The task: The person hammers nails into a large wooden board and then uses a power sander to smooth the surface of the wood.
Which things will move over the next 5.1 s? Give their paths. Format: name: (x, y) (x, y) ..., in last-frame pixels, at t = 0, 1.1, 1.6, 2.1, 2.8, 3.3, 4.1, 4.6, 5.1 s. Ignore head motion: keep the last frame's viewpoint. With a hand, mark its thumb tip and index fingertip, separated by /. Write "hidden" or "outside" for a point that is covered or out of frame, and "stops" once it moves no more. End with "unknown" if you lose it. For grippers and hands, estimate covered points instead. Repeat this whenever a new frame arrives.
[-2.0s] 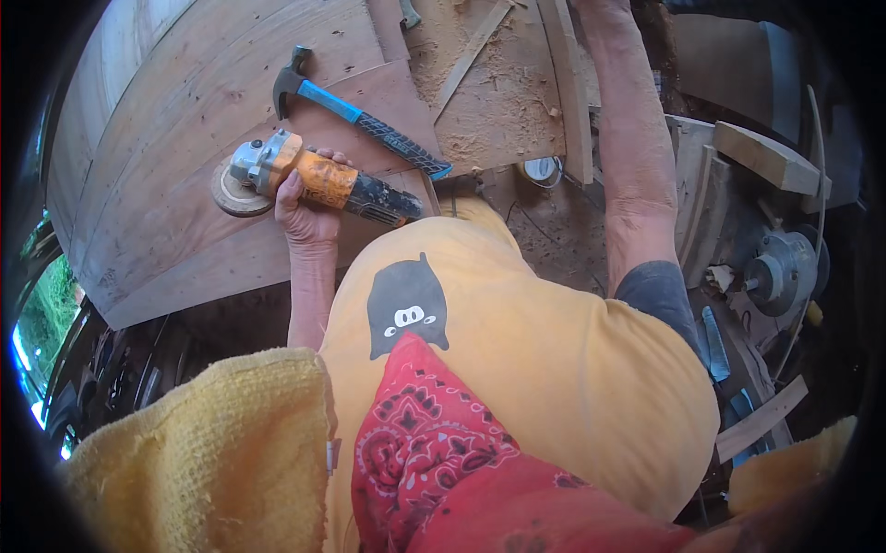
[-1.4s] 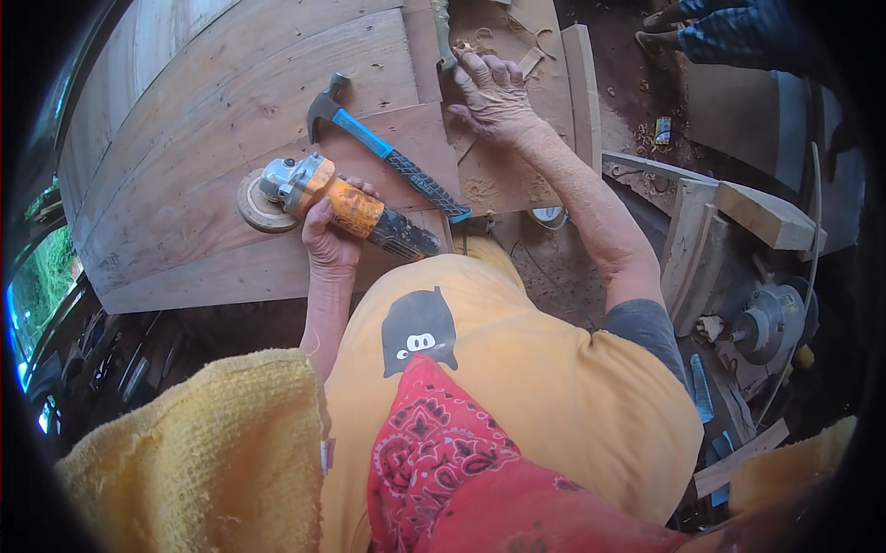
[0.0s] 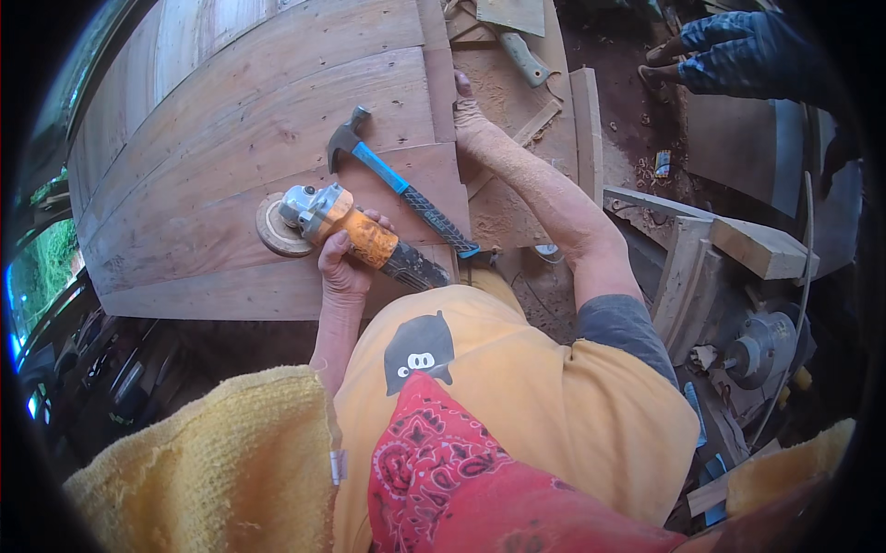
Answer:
orange angle grinder with sanding disc: (357, 235) (356, 231) (357, 231) (359, 228) (460, 189) (505, 135) (523, 124) (491, 135) (491, 135)
blue-handled claw hammer: (396, 184) (396, 184) (396, 184) (396, 184) (396, 184) (396, 184) (396, 184) (396, 184) (433, 138)
long metal nail: hidden hidden hidden (472, 169) (543, 147) (597, 133) (590, 157) (373, 247) (199, 286)
left hand: (340, 238)/(362, 208) (342, 235)/(363, 204) (341, 235)/(364, 203) (344, 222)/(363, 199) (483, 192)/(490, 171) (540, 153)/(528, 131) (540, 121)/(526, 124) (372, 256)/(379, 262) (204, 286)/(205, 282)
right hand: (427, 112)/(420, 78) (460, 224)/(429, 189) (447, 210)/(423, 182) (490, 174)/(487, 163) (480, 173)/(482, 158) (598, 150)/(599, 143) (589, 176)/(595, 166) (390, 258)/(395, 247) (463, 180)/(487, 158)

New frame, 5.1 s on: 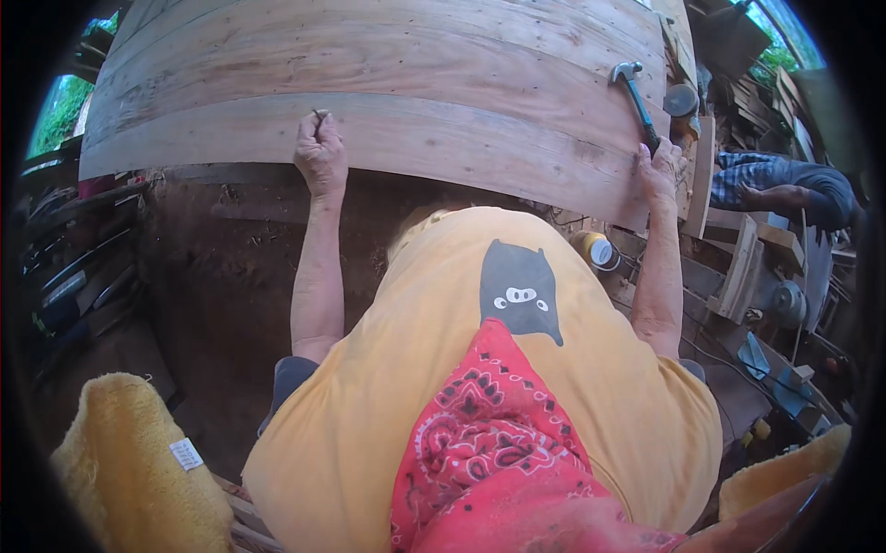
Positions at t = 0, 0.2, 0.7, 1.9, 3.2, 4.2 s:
blue-handled claw hammer: (641, 111) (634, 117) (630, 129) (505, 179) (489, 192) (444, 172)
long metal nail: (318, 115) (262, 108) (254, 106) (234, 55) (224, 58) (222, 54)
left hand: (328, 118)/(329, 116) (269, 105)/(267, 106) (266, 106)/(263, 111) (235, 58)/(235, 61) (225, 62)/(224, 65) (222, 55)/(222, 50)
right hand: (642, 147)/(662, 140) (629, 147)/(646, 143) (617, 142)/(631, 152) (487, 207)/(500, 216) (464, 232)/(478, 235) (434, 218)/(450, 223)

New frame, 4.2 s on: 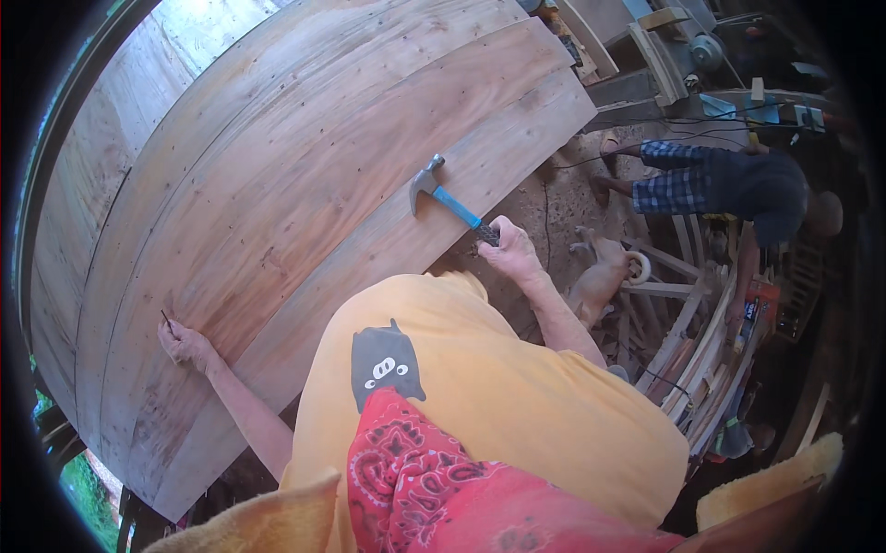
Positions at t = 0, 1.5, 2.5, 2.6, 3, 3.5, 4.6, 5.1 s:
blue-handled claw hammer: (461, 212) (549, 121) (567, 99) (602, 85) (592, 100) (548, 118) (527, 93) (527, 87)
long metal nail: (168, 322) (428, 89) (529, 77) (530, 76) (531, 77) (418, 91) (318, 124) (329, 114)
left hand: (169, 323)/(163, 319) (415, 101)/(422, 91) (517, 81)/(516, 78) (517, 80)/(517, 78) (525, 82)/(521, 80) (407, 103)/(407, 100) (314, 136)/(309, 133) (324, 127)/(320, 124)
right hand: (481, 244)/(491, 235) (565, 146)/(561, 165) (581, 124)/(572, 142) (611, 116)/(597, 133) (598, 128)/(584, 145) (552, 143)/(555, 159) (527, 129)/(541, 130) (521, 123)/(538, 124)

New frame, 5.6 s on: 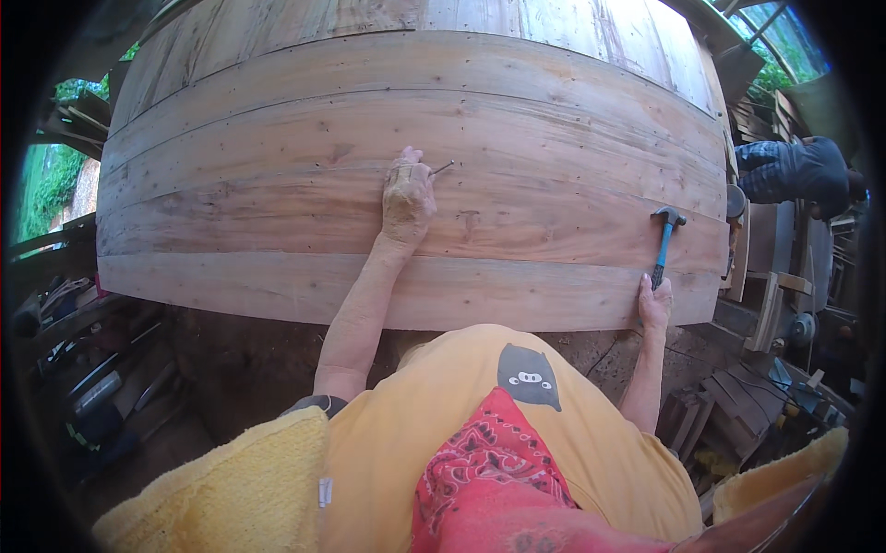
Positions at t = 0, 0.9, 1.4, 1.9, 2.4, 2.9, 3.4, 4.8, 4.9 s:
blue-handled claw hammer: (663, 249) (665, 255) (667, 253) (667, 252) (599, 240) (503, 263) (525, 239) (512, 238) (515, 240)
long metal nail: (442, 169) (474, 176) (484, 243) (457, 250) (472, 254) (409, 226) (420, 219) (303, 180) (304, 172)
left hand: (428, 176)/(427, 172) (459, 178)/(460, 173) (468, 244)/(466, 241) (440, 252)/(440, 250) (454, 251)/(454, 248) (403, 233)/(400, 231) (408, 226)/(407, 221) (299, 190)/(294, 186) (301, 182)/(295, 177)
right hand: (645, 273)/(652, 286) (643, 272)/(651, 287) (645, 273)/(654, 288) (648, 273)/(656, 287) (587, 281)/(581, 282) (521, 286)/(531, 300) (538, 275)/(539, 292) (518, 268)/(528, 284) (517, 267)/(530, 282)

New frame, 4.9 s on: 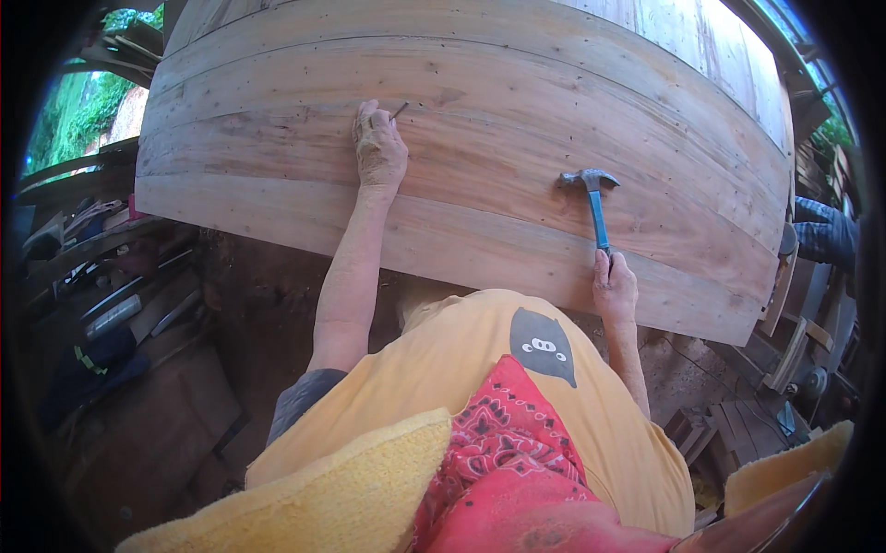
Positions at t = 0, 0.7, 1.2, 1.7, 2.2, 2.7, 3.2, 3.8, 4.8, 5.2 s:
blue-handled claw hammer: (599, 224) (552, 234) (552, 243) (543, 245) (540, 242) (541, 242) (537, 233) hidden (534, 220) (533, 211)
long metal nail: (399, 111) (454, 127) (463, 137) (461, 143) (457, 141) (458, 142) (455, 137) (458, 139) (455, 130) (375, 92)
left hand: (393, 120)/(387, 114) (435, 133)/(439, 125) (447, 138)/(446, 134) (444, 141)/(442, 139) (442, 141)/(439, 140) (444, 141)/(441, 139) (442, 136)/(441, 134) (444, 136)/(444, 132) (443, 128)/(442, 123) (362, 95)/(361, 92)
right hand: (599, 250)/(605, 268) (521, 261)/(538, 280) (520, 266)/(537, 286) (514, 266)/(530, 285) (511, 264)/(526, 283) stops

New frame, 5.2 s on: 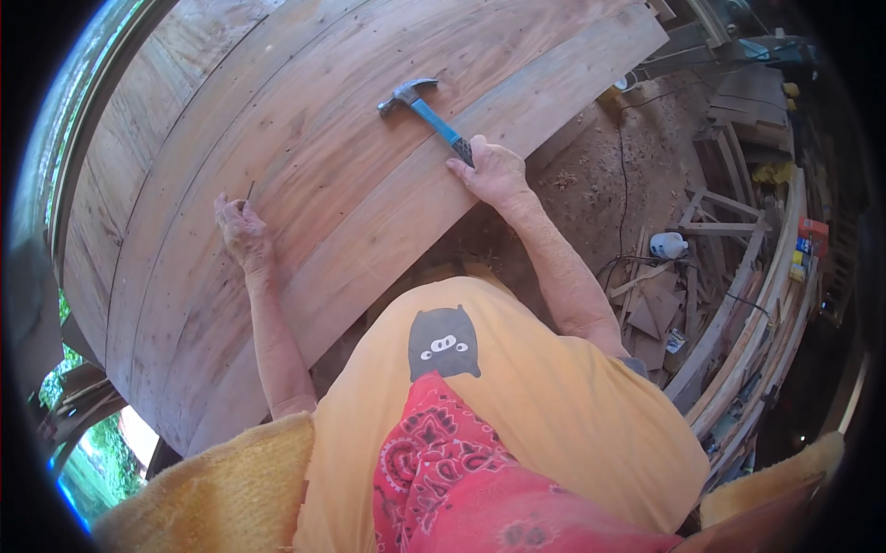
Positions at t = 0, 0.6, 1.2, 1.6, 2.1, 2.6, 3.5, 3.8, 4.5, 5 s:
blue-handled claw hammer: (438, 124) (436, 128) (370, 264) (366, 316) (372, 314) (336, 314) (257, 366) (253, 376) (256, 371) (246, 371)
long metal nail: (249, 194) (211, 237) (199, 261) (162, 340) (160, 337) (162, 338) (187, 334) (184, 357) (166, 388) (173, 416)
left hand: (245, 206)/(241, 205) (210, 247)/(205, 248) (196, 274)/(194, 272) (164, 346)/(162, 347) (164, 344)/(161, 345) (167, 342)/(163, 344) (185, 337)/(180, 336) (183, 360)/(179, 360) (169, 393)/(166, 394) (177, 422)/(174, 422)
right hand: (450, 163)/(477, 159) (447, 173)/(474, 162) (378, 313)/(404, 301) (371, 365)/(390, 362) (377, 358)/(393, 362) (347, 356)/(364, 368) (270, 389)/(279, 395) (272, 403)/(277, 405) (278, 401)/(288, 405) (273, 398)/(284, 407)

